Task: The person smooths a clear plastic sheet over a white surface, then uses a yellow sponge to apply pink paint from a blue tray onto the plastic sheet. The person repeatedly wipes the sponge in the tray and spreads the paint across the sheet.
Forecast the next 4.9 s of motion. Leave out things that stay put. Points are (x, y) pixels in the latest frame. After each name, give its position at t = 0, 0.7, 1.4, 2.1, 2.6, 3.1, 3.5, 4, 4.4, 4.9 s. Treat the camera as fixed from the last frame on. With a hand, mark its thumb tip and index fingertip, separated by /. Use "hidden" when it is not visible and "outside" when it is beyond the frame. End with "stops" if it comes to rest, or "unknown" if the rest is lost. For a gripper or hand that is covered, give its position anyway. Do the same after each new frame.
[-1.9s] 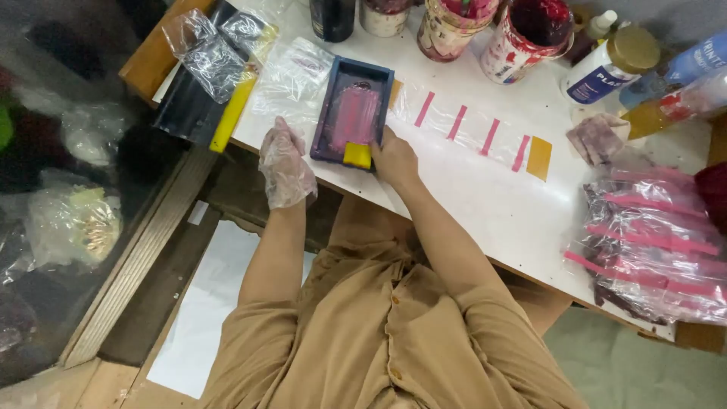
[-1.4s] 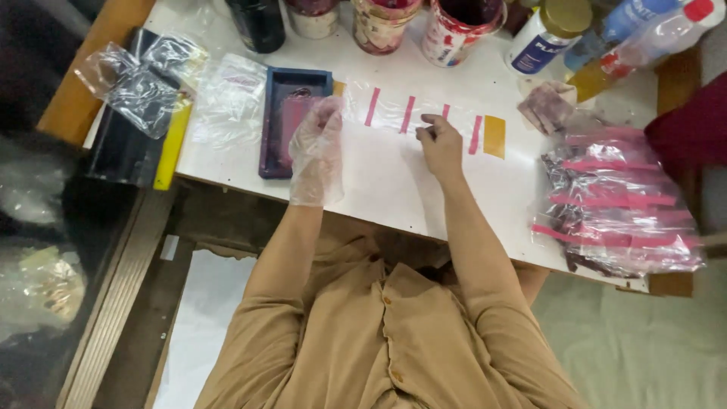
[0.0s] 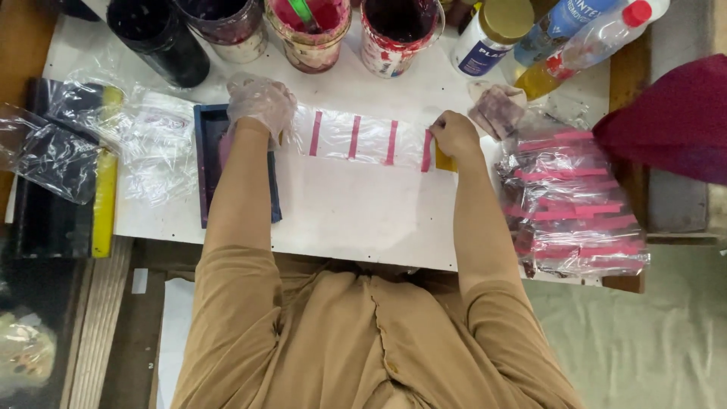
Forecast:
clear plastic sheet with pink stripes: (366, 139) (367, 139) (368, 140) (371, 146) (439, 171) (562, 188) (573, 196) (580, 198) hidden hidden
left hand: (269, 130)/(283, 103) (276, 132)/(294, 96) (285, 126)/(291, 110) (294, 112)/(298, 111) (384, 102)/(390, 101) (527, 83)/(549, 94) (588, 93)/(601, 91) (517, 86)/(560, 56) (396, 111)/(367, 77) (361, 118)/(364, 93)
right hand: (432, 129)/(436, 130) (437, 134)/(438, 134) (433, 139)/(434, 140) (453, 152)/(452, 157) (514, 211)/(511, 215) (594, 267)/(591, 272) (604, 273)/(600, 276) (627, 277)/(648, 281) (486, 150)/(504, 141) (482, 103)/(509, 92)

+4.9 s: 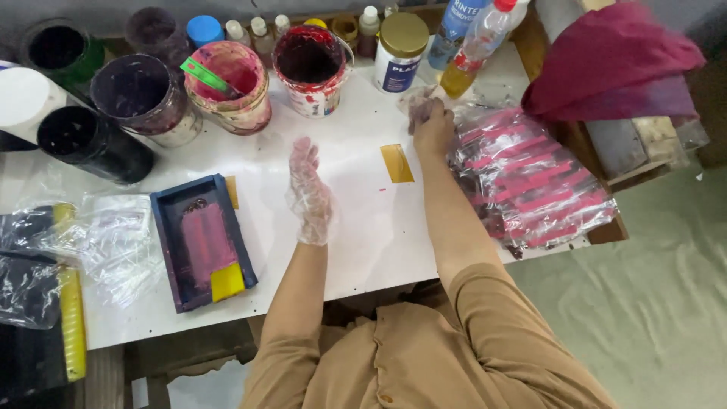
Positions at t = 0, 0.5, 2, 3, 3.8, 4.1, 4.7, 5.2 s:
ink-stained rag: (423, 109) (386, 126) (340, 159) (411, 120) (392, 109) stops
plain clear plastic sheet: hidden hidden hidden hidden hidden hidden (113, 256) (145, 212)
left hand: (301, 166)/(298, 144) (304, 156)/(327, 138) (336, 158)/(340, 164) (258, 189)/(286, 175) (108, 299)/(120, 287) (101, 335)/(95, 333) (87, 327)/(80, 319) (95, 319)/(122, 303)
right hand: (414, 118)/(435, 101) (394, 117)/(387, 126) (345, 161)/(336, 142) (473, 111)/(425, 106) (329, 184)/(340, 194) (211, 247)/(213, 236) (145, 295)/(134, 289) (180, 171)/(182, 156)

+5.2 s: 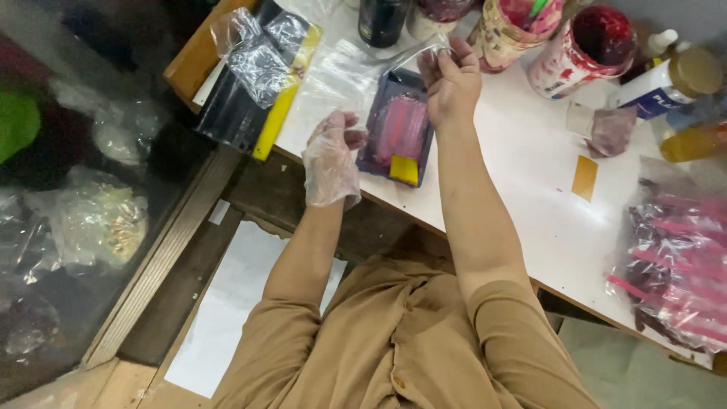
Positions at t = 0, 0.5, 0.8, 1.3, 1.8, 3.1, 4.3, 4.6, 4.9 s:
ink-stained rag: (608, 130) (608, 130) (608, 130) (608, 130) (608, 130) (629, 156) (569, 214) (651, 155) (640, 155)
plain clear plastic sheet: (386, 66) (505, 117) (533, 140) (527, 134) (517, 137) (518, 137) (519, 130) (516, 131) (509, 129)
left hand: (338, 112)/(356, 115) (511, 117)/(515, 128) (502, 107)/(495, 106) (477, 108)/(474, 106) (457, 111)/(456, 113) (451, 112)/(449, 112) (455, 95)/(456, 98) stops
right hand: (441, 52)/(453, 41) (542, 144)/(558, 135) (574, 181)/(584, 167) (571, 161)/(591, 148) (577, 158)/(589, 150) (630, 165)/(632, 160) (584, 214)/(572, 216) (601, 154)/(615, 140) (528, 166)/(541, 154)

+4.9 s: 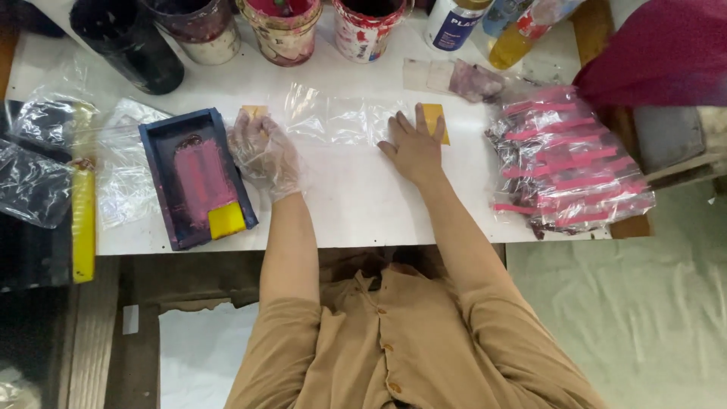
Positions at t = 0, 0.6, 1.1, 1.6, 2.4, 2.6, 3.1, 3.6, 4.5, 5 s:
left hand: (263, 116)/(265, 118) (265, 118)/(264, 120) (271, 121)/(268, 123) (267, 128)/(268, 133) (265, 136)/(269, 141) (271, 137)/(245, 121) (342, 121)/(316, 102) (344, 134)/(302, 105) (349, 136)/(309, 100) (413, 143)/(376, 101)
right hand: (381, 141)/(391, 122) (395, 109)/(402, 96) (418, 107)/(433, 86) (421, 109)/(435, 87) (416, 110)/(421, 90) (418, 105)/(429, 81) (347, 143)/(354, 118) (360, 133)/(363, 115) (436, 114)/(443, 102) (441, 117)/(448, 107)

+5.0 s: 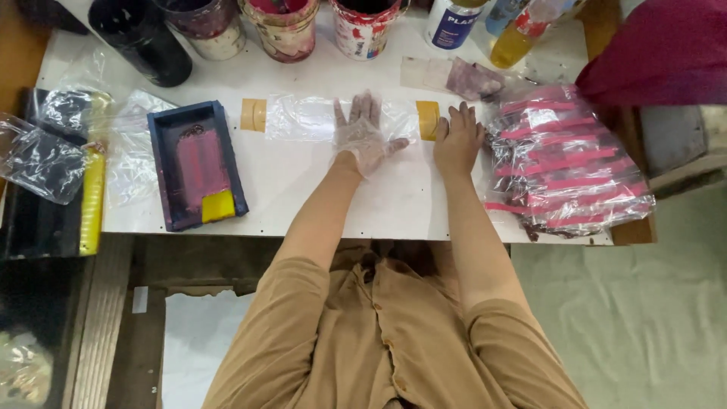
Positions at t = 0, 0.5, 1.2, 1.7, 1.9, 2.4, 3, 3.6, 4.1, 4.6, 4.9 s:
left hand: (409, 142)/(376, 100) (320, 127)/(303, 99) (308, 126)/(299, 98) (309, 120)/(296, 97) stops
right hand: (442, 118)/(450, 109) (312, 122)/(323, 100) (304, 118)/(328, 96) (313, 118)/(343, 96) (320, 118)/(353, 96) (429, 99)/(434, 102) (407, 96)/(413, 93) (412, 108)/(416, 87) (305, 124)/(314, 100) (311, 125)/(339, 106) (317, 132)/(343, 103)

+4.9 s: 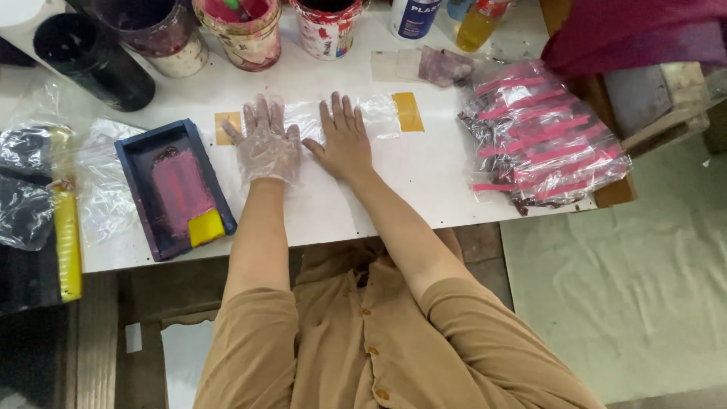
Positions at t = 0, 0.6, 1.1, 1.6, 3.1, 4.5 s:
left hand: (293, 127)/(275, 105) (293, 128)/(275, 103) (293, 126)/(273, 102) (294, 127)/(269, 104) (293, 128)/(267, 104) (378, 171)/(357, 126)
right hand: (301, 138)/(323, 105) (320, 156)/(341, 120) (345, 146)/(365, 123) (339, 145)/(359, 112) (335, 124)/(361, 97) (406, 109)/(405, 96)

